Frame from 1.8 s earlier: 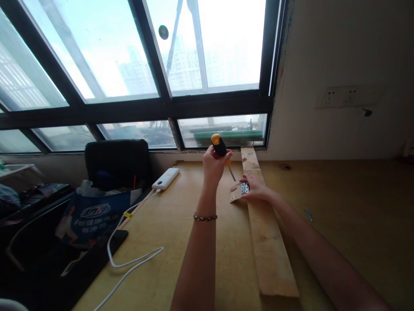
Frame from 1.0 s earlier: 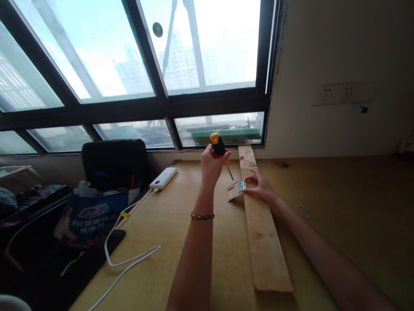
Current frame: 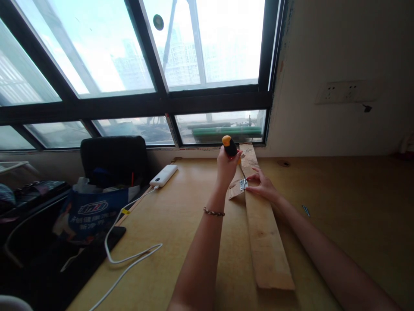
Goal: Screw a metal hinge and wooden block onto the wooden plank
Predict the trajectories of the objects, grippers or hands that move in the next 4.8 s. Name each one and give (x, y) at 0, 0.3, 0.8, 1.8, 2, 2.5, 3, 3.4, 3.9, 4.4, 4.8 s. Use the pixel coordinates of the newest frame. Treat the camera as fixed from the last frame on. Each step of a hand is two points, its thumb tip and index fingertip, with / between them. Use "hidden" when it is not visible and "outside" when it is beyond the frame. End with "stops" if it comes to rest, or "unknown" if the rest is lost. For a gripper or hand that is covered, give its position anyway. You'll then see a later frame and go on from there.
left hand: (242, 152)/(234, 150) (242, 153)/(235, 151) (242, 153)/(235, 150) (245, 154)/(238, 151) (247, 155)/(240, 152) (249, 157)/(240, 153) (249, 158)/(237, 152) (245, 158)/(239, 149) (255, 160)/(241, 151) (249, 156)/(240, 152) (250, 159)/(240, 157)

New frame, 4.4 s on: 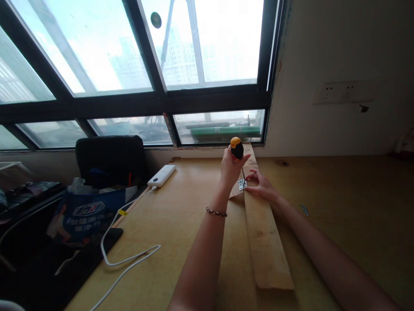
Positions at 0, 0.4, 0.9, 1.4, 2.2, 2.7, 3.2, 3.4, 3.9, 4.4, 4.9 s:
left hand: (249, 156)/(239, 151) (249, 159)/(239, 156) (248, 159)/(241, 153) (248, 159)/(245, 152) (249, 161)/(250, 156) (251, 161)/(245, 156) (247, 160)/(246, 154) (247, 159)/(246, 153) (253, 164)/(250, 156) (250, 161)/(245, 152) (251, 161)/(250, 151)

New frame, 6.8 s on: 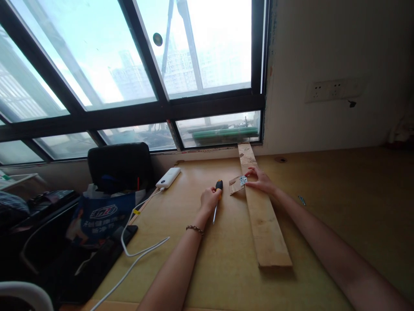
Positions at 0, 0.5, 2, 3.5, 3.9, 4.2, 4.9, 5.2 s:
small metal screw: (301, 200) (301, 200) hidden hidden (295, 191) (284, 183) (242, 178) (242, 178)
left hand: (219, 190)/(218, 193) (222, 192)/(218, 192) (218, 186)/(216, 188) (236, 193)/(232, 175) stops
right hand: (246, 184)/(247, 169) (246, 184)/(247, 169) (281, 183)/(282, 180) (297, 197)/(296, 197) (296, 191)/(297, 191) (284, 185)/(284, 183) (242, 178)/(242, 178) (243, 179)/(241, 178)

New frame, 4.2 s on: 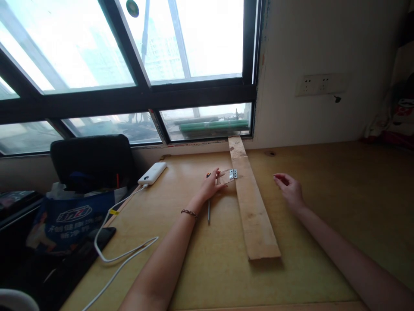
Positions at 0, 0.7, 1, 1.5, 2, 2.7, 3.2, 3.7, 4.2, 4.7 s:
small metal screw: (274, 176) (232, 172) (233, 172) hidden hidden hidden hidden hidden hidden hidden
small metal screw: (289, 193) (289, 193) (289, 193) (289, 193) (289, 193) (286, 192) (266, 175) (237, 172) (236, 175) hidden
right hand: (274, 178)/(274, 177) (232, 172)/(232, 172) (233, 173)/(231, 173) (233, 175)/(232, 168) (232, 174)/(234, 167) (285, 192)/(288, 190) (266, 177)/(266, 177) (235, 172)/(237, 173) (236, 175)/(236, 175) (230, 184)/(232, 161)

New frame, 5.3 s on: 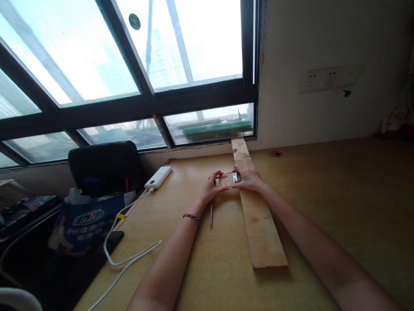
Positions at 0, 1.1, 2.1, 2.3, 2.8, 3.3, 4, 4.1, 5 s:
black and yellow screwdriver: (212, 205) (198, 165) (216, 158) (216, 158) (220, 157) (225, 156) (220, 157) (220, 156) (231, 156)
left hand: (228, 189)/(221, 172) (199, 157)/(199, 159) (222, 145)/(216, 150) (223, 145)/(217, 151) (228, 146)/(222, 151) (233, 149)/(228, 152) (226, 153)/(217, 149) (228, 152)/(218, 146) (244, 150)/(234, 152)

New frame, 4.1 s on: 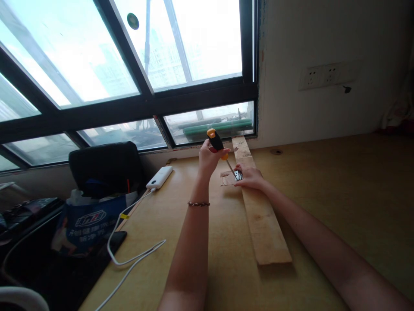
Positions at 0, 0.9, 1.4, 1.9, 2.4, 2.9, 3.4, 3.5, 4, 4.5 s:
black and yellow screwdriver: (223, 154) (233, 154) (224, 154) (227, 152) (230, 152) (225, 152) (224, 153) (224, 153) (226, 151) (235, 151)
left hand: (230, 150)/(219, 145) (246, 147)/(236, 150) (232, 146)/(221, 150) (233, 150)/(225, 146) (234, 152)/(229, 145) (236, 151)/(225, 146) (230, 147)/(224, 151) (232, 149)/(223, 152) (233, 152)/(225, 149) (239, 158)/(236, 149)

